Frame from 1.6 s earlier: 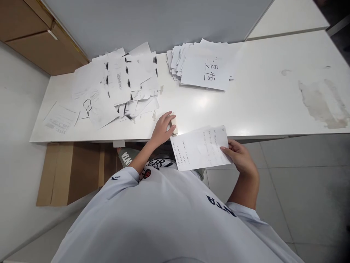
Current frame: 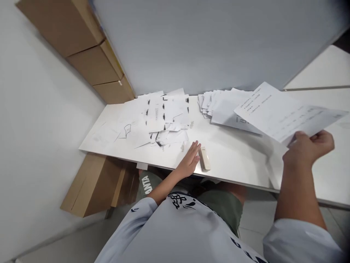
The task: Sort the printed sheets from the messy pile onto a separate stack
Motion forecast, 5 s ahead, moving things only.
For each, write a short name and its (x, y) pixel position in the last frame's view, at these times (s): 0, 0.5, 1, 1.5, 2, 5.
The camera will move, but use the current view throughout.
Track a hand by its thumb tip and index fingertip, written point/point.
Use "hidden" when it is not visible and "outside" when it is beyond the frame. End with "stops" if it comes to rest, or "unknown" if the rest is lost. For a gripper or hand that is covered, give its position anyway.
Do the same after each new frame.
white sheets with lines of handwriting: (285, 115) (228, 115) (228, 115) (228, 115) (228, 115) hidden
white sheets with black outline drawing: (129, 130) (133, 132) (144, 140) (161, 151) (165, 155) (234, 117)
large white sheets with faint print: hidden hidden (126, 116) (126, 116) (126, 116) (131, 122)
left hand: (201, 157)/(202, 143) (146, 143)/(139, 133) (139, 144)/(142, 143) (150, 148)/(151, 146) (147, 152)/(149, 148) (141, 138)/(143, 133)

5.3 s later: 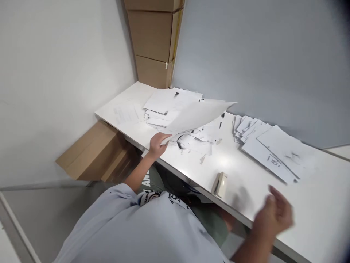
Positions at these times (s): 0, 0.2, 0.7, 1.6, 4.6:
large white sheets with faint print: (196, 117) (192, 138) (191, 151) (191, 135) (249, 238)
left hand: (169, 139)/(172, 136) (161, 144)/(161, 141) (147, 133)/(148, 128) (153, 131)/(150, 121) (205, 196)/(205, 192)
right hand: (278, 196)/(278, 187) (220, 172)/(252, 159) (220, 145)/(226, 142) (221, 148)/(223, 143) (281, 252)/(283, 253)

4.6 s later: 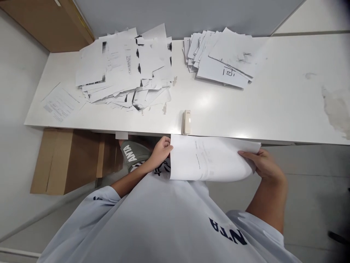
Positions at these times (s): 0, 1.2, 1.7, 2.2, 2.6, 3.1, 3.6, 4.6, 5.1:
large white sheets with faint print: (212, 159) (248, 136) (241, 46) (223, 60) stops
small white sheets with faint scribbles: hidden hidden (93, 74) (93, 74) (93, 74) (94, 75) (96, 77) (112, 112) (149, 135)
beige stapler: (187, 122) hidden hidden (170, 119) (165, 118) (167, 122) stops
left hand: (173, 148)/(171, 145) (186, 119)/(198, 115) (183, 123)/(187, 116) (169, 131)/(168, 126) (166, 130)/(171, 125) (101, 86)/(92, 80) (101, 85)/(93, 84) (80, 133)/(85, 123) (111, 151)/(121, 146)
right hand: (238, 153)/(240, 152) (280, 127)/(283, 130) (268, 50)/(275, 48) unknown

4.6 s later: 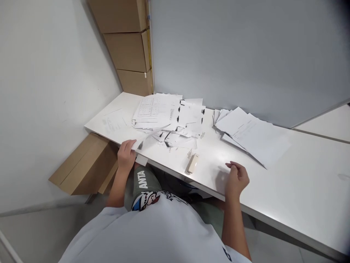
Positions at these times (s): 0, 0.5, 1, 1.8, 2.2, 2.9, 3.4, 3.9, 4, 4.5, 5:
small white sheets with faint scribbles: (150, 137) (176, 167) (191, 177) (199, 187) (247, 194) (238, 197) (207, 206) (210, 201) (213, 202) (207, 200) (210, 197)
left hand: (130, 145)/(136, 140) (152, 169)/(159, 167) (156, 170)/(163, 169) (171, 172)/(173, 168) (196, 178)/(202, 170) (209, 182)/(212, 180) (184, 167)/(186, 168) (206, 162)/(209, 158) (205, 161)/(208, 159) (203, 158)/(207, 157) (205, 162)/(208, 156)
right hand: (231, 166)/(228, 162) (198, 169)/(210, 150) (211, 176)/(217, 161) (217, 189)/(223, 192) (275, 204)/(289, 214) (255, 205)/(254, 204) (230, 214)/(225, 208) (232, 212)/(228, 206) (234, 214)/(229, 208) (229, 209)/(225, 204) (232, 208)/(229, 203)

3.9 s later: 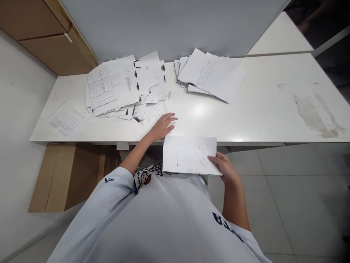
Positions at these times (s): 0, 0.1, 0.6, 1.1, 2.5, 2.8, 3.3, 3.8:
small white sheets with faint scribbles: (190, 155) (192, 155) (187, 155) (189, 152) (230, 90) (214, 77) stops
white sheets printed with four tables: (101, 86) (101, 86) (101, 86) (101, 86) (101, 86) (101, 86) (101, 86) (99, 96)
left hand: (176, 125)/(178, 120) (175, 124)/(178, 121) (172, 122)/(176, 119) (175, 125)/(176, 118) (156, 114)/(163, 110) (154, 114)/(161, 111) (128, 112)/(128, 107) (108, 109)/(108, 105)
right hand: (207, 156)/(204, 152) (208, 157)/(205, 153) (204, 155)/(201, 152) (206, 153)/(204, 150) (242, 99)/(241, 98) (220, 77)/(231, 73) (201, 90)/(203, 83) (201, 91)/(205, 82)

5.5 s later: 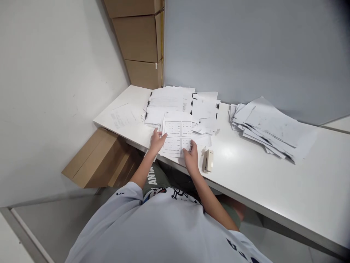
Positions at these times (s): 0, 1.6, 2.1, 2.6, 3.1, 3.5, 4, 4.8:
white sheets printed with four tables: (177, 137) outside (315, 198) (306, 194) (314, 199) (314, 201) (240, 190) (242, 200)
left hand: (166, 134)/(159, 127) (282, 186)/(276, 182) (254, 176)/(250, 169) (246, 172)/(243, 166) (248, 176)/(247, 169) (243, 180)/(245, 173) (205, 185)/(207, 175) (201, 182)/(199, 170)
right hand: (184, 148)/(191, 140) (349, 233)/outside (302, 202)/(319, 205) (294, 199)/(311, 201) (300, 203)/(317, 209) (291, 198)/(307, 204) (251, 203)/(250, 200) (254, 214)/(250, 207)

